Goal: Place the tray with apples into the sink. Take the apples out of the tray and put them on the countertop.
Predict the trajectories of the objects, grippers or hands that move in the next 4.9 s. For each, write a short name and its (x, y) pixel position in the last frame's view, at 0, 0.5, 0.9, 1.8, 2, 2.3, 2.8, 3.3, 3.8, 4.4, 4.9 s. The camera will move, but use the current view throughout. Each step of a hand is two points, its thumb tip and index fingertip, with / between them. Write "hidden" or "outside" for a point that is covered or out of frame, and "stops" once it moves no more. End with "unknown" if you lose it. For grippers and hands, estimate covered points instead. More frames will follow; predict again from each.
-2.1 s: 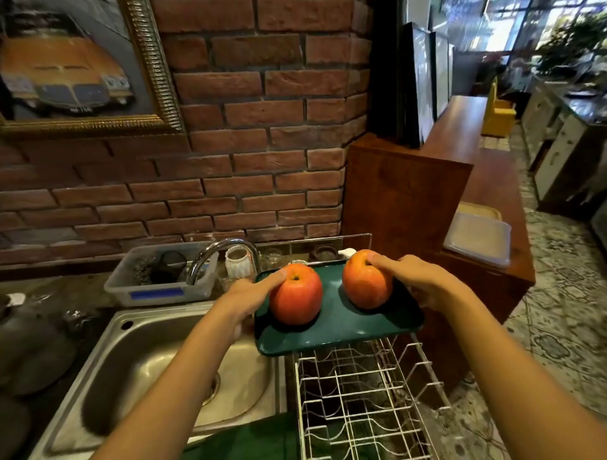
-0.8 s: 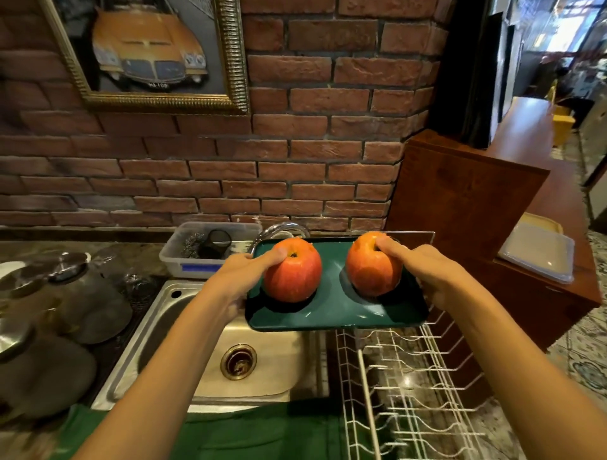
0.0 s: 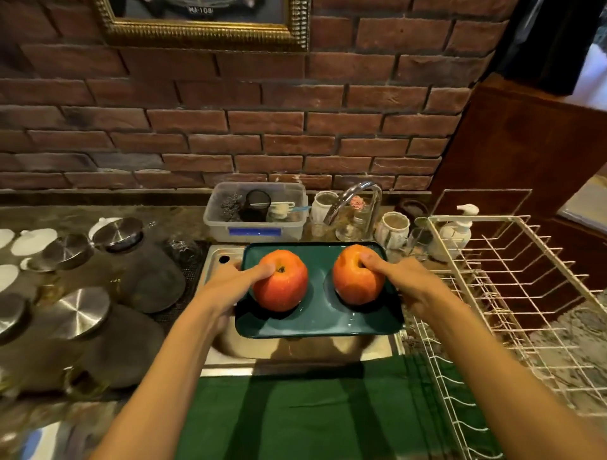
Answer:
dark green rectangular tray: (320, 292) (296, 306) (294, 319) (303, 325) stops
red apple: (280, 281) (269, 302) (271, 313) (280, 318) (276, 320) (276, 317) (277, 316) (278, 315) (266, 302) (178, 379) (182, 377)
orange-yellow apple: (358, 275) (324, 298) (318, 313) (325, 317) (320, 314) stops
left hand: (275, 267)/(264, 266) (268, 296)/(251, 286) (272, 304)/(250, 302) (281, 308)/(269, 310) (274, 312)/(255, 309) (282, 317)/(260, 306) (290, 322)/(265, 304) (289, 328)/(268, 305) (280, 312)/(254, 289) (203, 388)/(159, 370) (205, 382)/(159, 357)
right hand: (359, 256)/(373, 270) (321, 285)/(339, 285) (317, 305)/(330, 302) (323, 303)/(335, 312) (329, 304)/(343, 304) (366, 331)/(377, 314) (371, 357)/(387, 337) (373, 360)/(387, 341) (373, 359)/(386, 342) (372, 354)/(386, 339) (375, 359)/(389, 341)

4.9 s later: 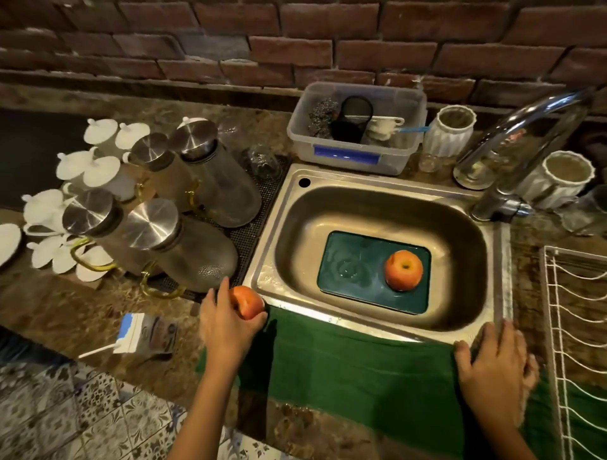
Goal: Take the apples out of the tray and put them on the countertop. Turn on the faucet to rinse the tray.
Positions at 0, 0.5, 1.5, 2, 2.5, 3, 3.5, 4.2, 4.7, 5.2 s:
orange-yellow apple: (403, 270) (403, 270) (356, 277) (244, 354) (238, 354) (223, 360) stops
left hand: (266, 315)/(225, 278) (406, 276)/(384, 238) (379, 294)/(346, 248) (266, 368)/(221, 334) (262, 369)/(209, 336) (345, 294)/(328, 264) (347, 289)/(336, 263) (344, 291)/(334, 266) (343, 291)/(332, 267) (334, 266)/(322, 256)
right hand: (463, 345)/(490, 330) (461, 345)/(487, 330) (461, 345)/(485, 330) (462, 346)/(487, 333) (464, 345)/(487, 330) (464, 343)/(487, 327) (470, 334)/(478, 325) (564, 183)/(557, 201) (574, 189)/(553, 202) (427, 269)/(427, 272)

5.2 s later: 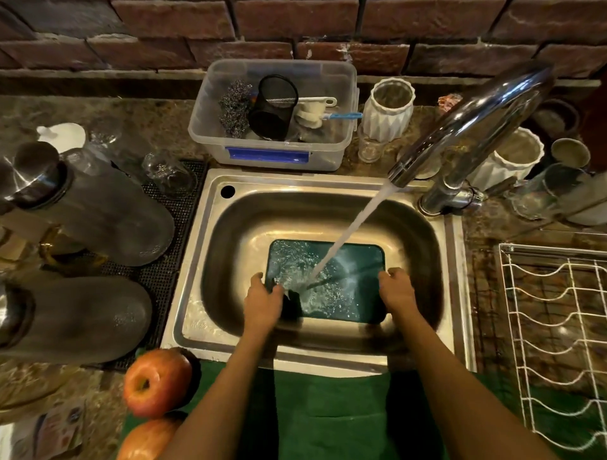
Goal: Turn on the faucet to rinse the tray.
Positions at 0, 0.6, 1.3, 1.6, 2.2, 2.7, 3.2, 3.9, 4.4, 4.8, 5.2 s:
dark green rectangular tray: (325, 281) (327, 287) (331, 262) (330, 262) (337, 266) (333, 257) (339, 270) (338, 257) (319, 283) (305, 267) (317, 263)
left hand: (278, 288)/(265, 276) (281, 281)/(275, 283) (276, 253)/(275, 248) (281, 237)/(282, 241) (287, 275)/(287, 285) (281, 239)/(282, 234) (284, 270)/(281, 283) (284, 240)/(288, 230) (267, 263)/(262, 279) (247, 276)/(238, 278) (250, 248)/(241, 237)
right hand: (382, 274)/(383, 276) (382, 269)/(368, 278) (400, 256)/(388, 252) (393, 261)/(379, 265) (395, 230)/(385, 228) (398, 264)/(386, 263) (398, 238)/(388, 240) (406, 265)/(400, 260) (380, 268)/(369, 275) (375, 244)/(370, 233) (388, 274)/(386, 263)

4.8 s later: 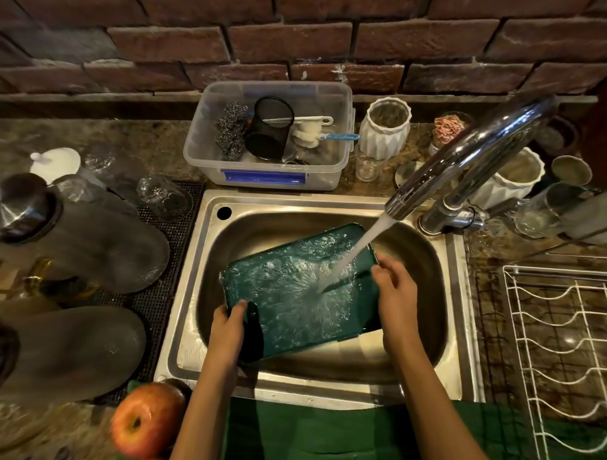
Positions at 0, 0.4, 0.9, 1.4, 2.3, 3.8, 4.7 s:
dark green rectangular tray: (303, 292) (315, 288) (317, 305) (331, 285) (322, 298) (320, 303) (320, 303)
left hand: (243, 301)/(235, 302) (246, 273)/(237, 262) (254, 281)/(256, 291) (278, 297)/(278, 298) (274, 290)/(277, 290) (290, 342)/(274, 313) (309, 390)/(293, 353)
right hand: (374, 267)/(369, 256) (389, 298)/(386, 286) (387, 290)/(376, 295) (403, 271)/(399, 250) (374, 303)/(376, 287) (379, 317)/(377, 305) (476, 222)/(468, 218)

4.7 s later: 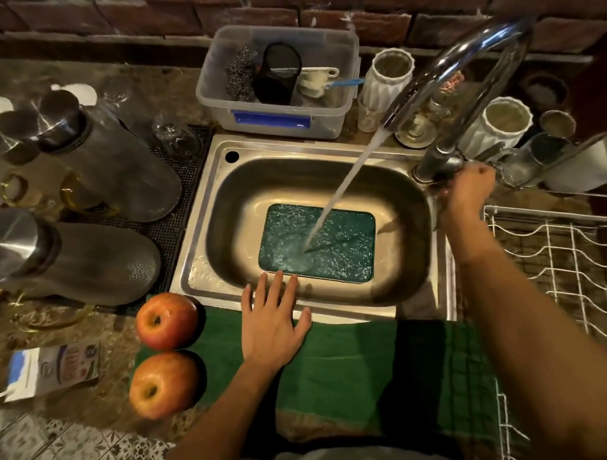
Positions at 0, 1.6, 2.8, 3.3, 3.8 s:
dark green rectangular tray: (318, 243) (318, 243) (319, 243) (324, 235) (330, 206)
left hand: (305, 310)/(292, 281) (305, 307)/(292, 284) (265, 239)/(269, 237) (269, 233)/(270, 231) (266, 209)/(268, 198)
right hand: (465, 167)/(459, 165) (488, 149)/(469, 156) (371, 247)/(368, 247) (377, 236)/(375, 229) (395, 206)/(392, 195)

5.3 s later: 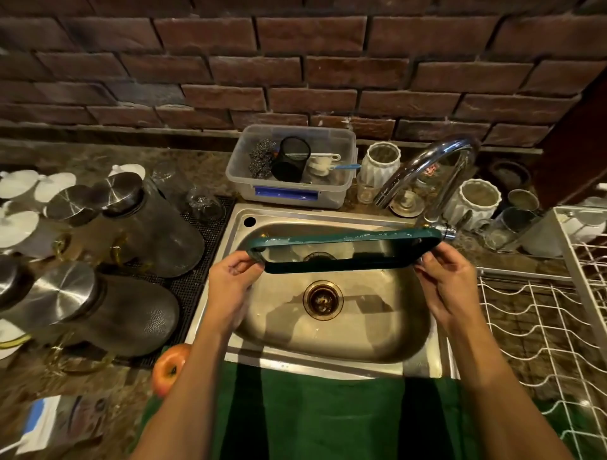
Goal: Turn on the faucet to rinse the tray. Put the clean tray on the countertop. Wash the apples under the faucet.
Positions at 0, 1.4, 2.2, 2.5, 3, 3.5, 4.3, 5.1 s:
dark green rectangular tray: (343, 249) (329, 436) (330, 444) (330, 442) (331, 446) stops
orange-yellow apple: (170, 442) (170, 442) (170, 442) (170, 442) (170, 442) (170, 442) (174, 434) (197, 423)
left hand: (263, 265)/(262, 253) (245, 416)/(243, 409) (246, 422)/(246, 420) (246, 421)/(247, 419) (247, 421)/(246, 416) (246, 425)/(247, 421) (209, 445)/(148, 418) (228, 435)/(172, 398)
right hand: (420, 259)/(418, 239) (417, 425)/(407, 416) (418, 438)/(409, 430) (418, 439)/(410, 429) (430, 396)/(443, 375) (420, 378)/(439, 350) stops

